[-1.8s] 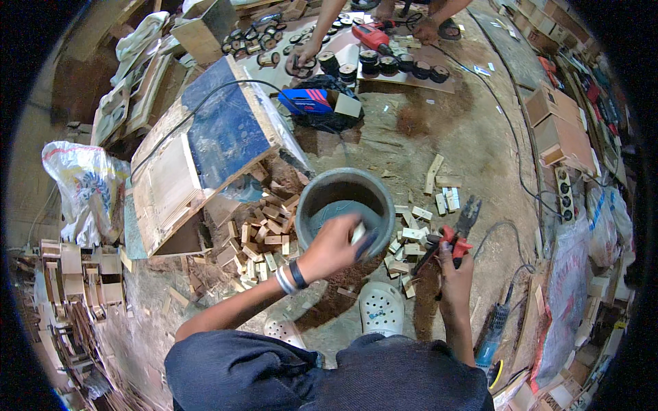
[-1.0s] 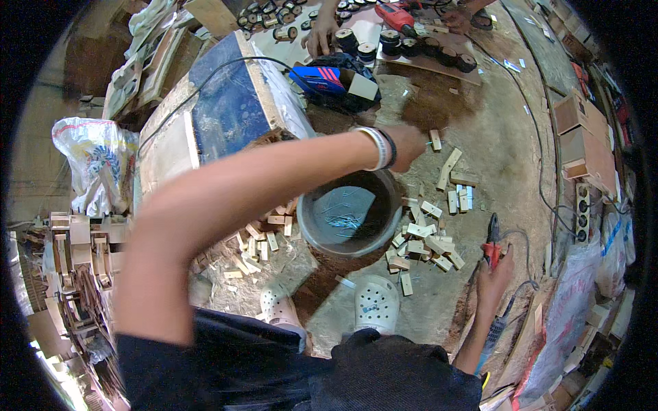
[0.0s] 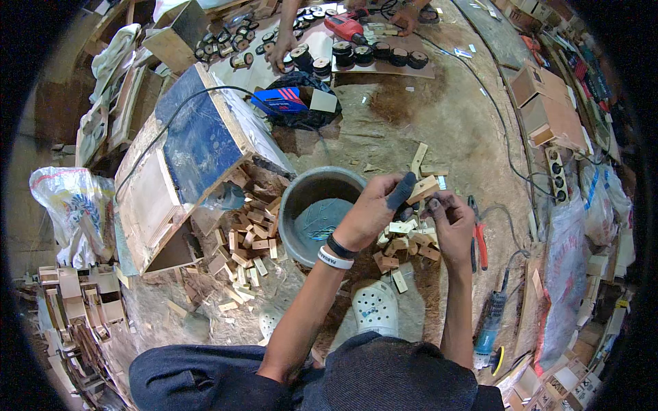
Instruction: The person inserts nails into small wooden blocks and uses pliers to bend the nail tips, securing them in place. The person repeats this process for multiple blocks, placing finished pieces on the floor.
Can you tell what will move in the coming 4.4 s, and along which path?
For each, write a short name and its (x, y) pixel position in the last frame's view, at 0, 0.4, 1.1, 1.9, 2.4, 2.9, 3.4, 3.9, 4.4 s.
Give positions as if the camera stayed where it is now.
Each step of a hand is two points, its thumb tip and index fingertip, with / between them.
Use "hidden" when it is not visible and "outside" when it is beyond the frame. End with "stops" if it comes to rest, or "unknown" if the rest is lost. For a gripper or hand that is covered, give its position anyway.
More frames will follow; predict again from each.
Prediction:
red-handled pliers: (477, 228) (477, 228) (477, 228) (477, 228) (474, 229) (471, 230) (475, 223) (484, 238) (478, 246)
small wooden block: (422, 190) (411, 201) (351, 144) (320, 136) (425, 195) (387, 246) (154, 268) (215, 385) outside
left hand: (416, 182)/(422, 189) (426, 181)/(420, 184) (352, 150)/(373, 144) (389, 167)/(414, 173) (440, 204)/(452, 195) (457, 195)/(466, 163) (450, 144)/(459, 109) (441, 183)/(449, 162) (453, 225)/(468, 196)
right hand: (428, 200)/(424, 199) (435, 211)/(424, 207) (440, 218)/(434, 225) (426, 215)/(429, 210) (453, 205)/(464, 206) (479, 227)/(501, 218) (461, 246)/(484, 233) (473, 263)/(465, 247) (467, 282)/(458, 246)

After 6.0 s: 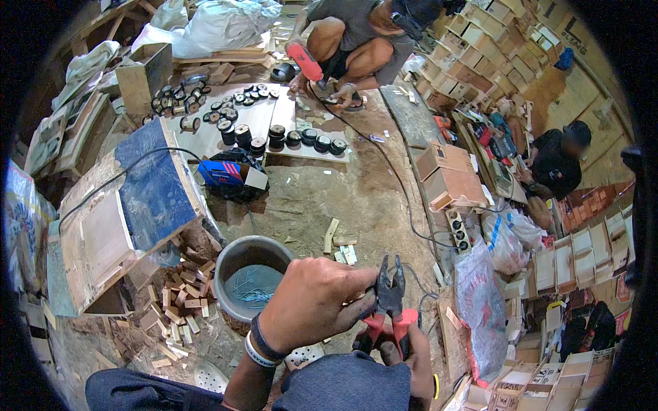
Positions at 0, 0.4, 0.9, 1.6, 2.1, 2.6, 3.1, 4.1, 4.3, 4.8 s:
red-handled pliers: (390, 310) (385, 299) (385, 294) (391, 288) (394, 288) (394, 293) (399, 287) (394, 294) stops
small wooden block: hidden hidden hidden (356, 275) (363, 281) (366, 278) (379, 274) hidden hidden hidden
left hand: (369, 298)/(365, 285) (366, 289)/(369, 270) (365, 272)/(370, 255) (364, 277)/(365, 256) (369, 280)/(372, 257) (377, 281)/(384, 251) (379, 295)/(395, 243) (381, 283)/(392, 259) stops
right hand: (375, 344)/(376, 317) (378, 329)/(363, 311) (401, 324)/(373, 296) (385, 322)/(386, 294) (387, 320)/(382, 296) (390, 325)/(378, 296) (390, 323)/(379, 297) (384, 328)/(364, 304) stops

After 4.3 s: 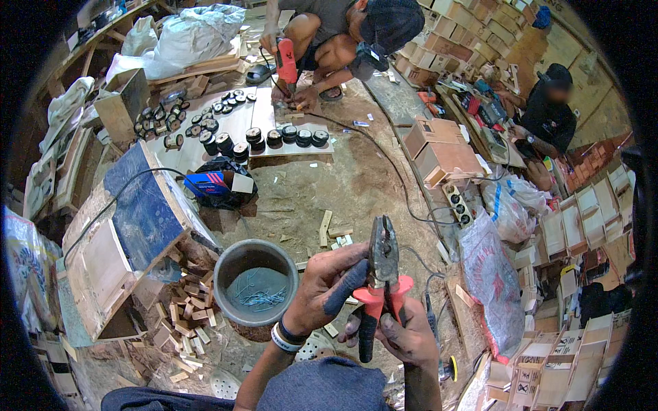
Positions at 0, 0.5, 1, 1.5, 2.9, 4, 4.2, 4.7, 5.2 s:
red-handled pliers: (383, 282) (384, 283) (382, 284) (373, 293) (376, 299) (371, 298) (382, 300) (411, 287) (413, 280)
small wooden block: hidden hidden hidden hidden hidden hidden (360, 235) (339, 264) (353, 279)
left hand: (366, 270)/(377, 245) (367, 270)/(377, 246) (367, 266)/(380, 243) (367, 261)/(377, 257) (373, 271)/(382, 259) (364, 268)/(370, 257) (349, 263)/(373, 245) (361, 258)/(367, 241) (375, 280)/(381, 260)
right hand: (379, 321)/(356, 298) (378, 323)/(358, 297) (376, 326)/(359, 298) (370, 338)/(339, 310) (363, 346)/(341, 306) (363, 340)/(343, 316) (376, 338)/(356, 323) (398, 314)/(394, 296) (407, 295)/(428, 252)

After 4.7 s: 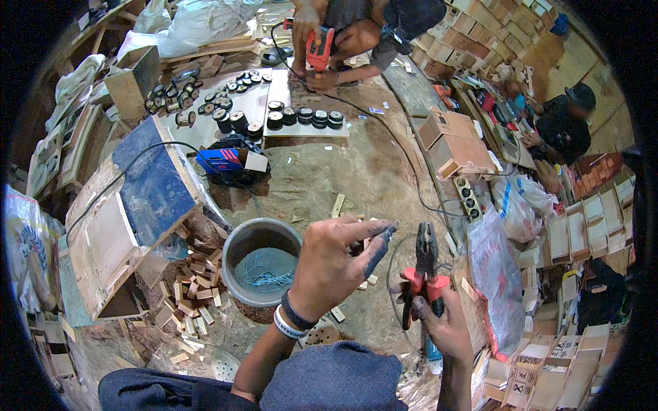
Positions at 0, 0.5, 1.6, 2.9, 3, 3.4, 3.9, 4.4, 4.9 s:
red-handled pliers: (426, 273) (427, 266) (427, 259) (418, 286) (417, 286) (415, 310) (421, 286) (420, 286) (428, 277)
small wooden block: (358, 245) (371, 260) (370, 266) (374, 235) (375, 235) (389, 237) (380, 238) stops
left hand: (380, 240)/(387, 223) (394, 263)/(400, 243) (388, 267)/(397, 251) (382, 262)/(399, 233) (383, 262)/(398, 234) (389, 266)/(409, 245) (386, 263)/(407, 241) (385, 264)/(409, 233) (397, 262)/(405, 236)
right hand: (411, 299)/(408, 281) (420, 282)/(444, 239) (426, 262)/(445, 231) (407, 315)/(397, 293) (407, 316)/(393, 297) (394, 356)/(385, 337) (405, 308)/(401, 286) (405, 303)/(403, 285) (414, 297)/(418, 276)

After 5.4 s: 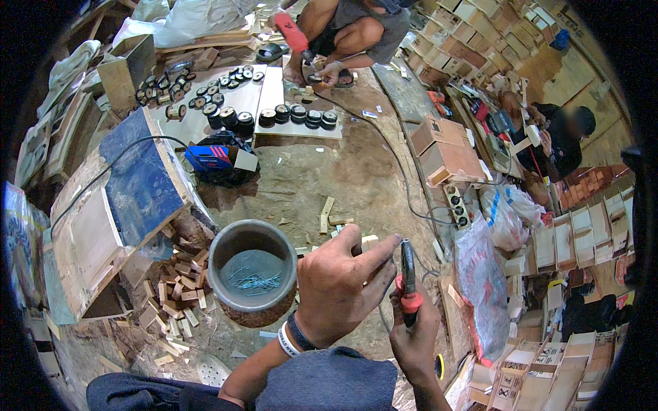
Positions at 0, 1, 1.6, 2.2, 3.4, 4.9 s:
red-handled pliers: (409, 288) (406, 285) (423, 313) (410, 284) (428, 289) (429, 288)
small wooden block: (368, 244) (368, 243) (314, 215) (367, 236) (369, 238) (374, 248)
left hand: (389, 267)/(394, 239) (391, 266)/(392, 237) (331, 229)/(351, 214) (380, 259)/(392, 231) (377, 266)/(392, 247) (379, 266)/(398, 249)
right hand: (397, 311)/(404, 277) (385, 301)/(394, 288) (435, 321)/(428, 304) (397, 302)/(395, 279) (432, 310)/(429, 287) (436, 310)/(431, 280)

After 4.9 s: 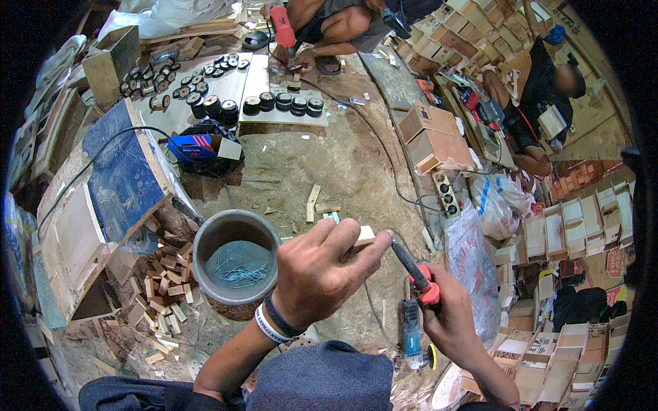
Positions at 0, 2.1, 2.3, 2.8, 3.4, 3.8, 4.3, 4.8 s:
red-handled pliers: (419, 277) (410, 241) (409, 240) (399, 236) (396, 238) (391, 237) (383, 227) (379, 227)
small wooden block: (362, 236) (356, 229) (354, 227) (347, 221) (343, 231) (342, 234) (330, 230) (326, 227)
left hand: (368, 256)/(387, 237) (377, 257)/(383, 221) (377, 253)/(382, 219) (369, 242)/(374, 215) (363, 253)/(368, 223) (364, 253)/(367, 230) (352, 244)/(351, 219) (347, 240)/(346, 217)
right hand: (428, 300)/(422, 270) (413, 247)/(429, 218) (411, 249)/(428, 218) (402, 253)/(417, 221) (402, 246)/(420, 215) (392, 243)/(412, 219) (393, 236)/(405, 212) (388, 240)/(398, 210)

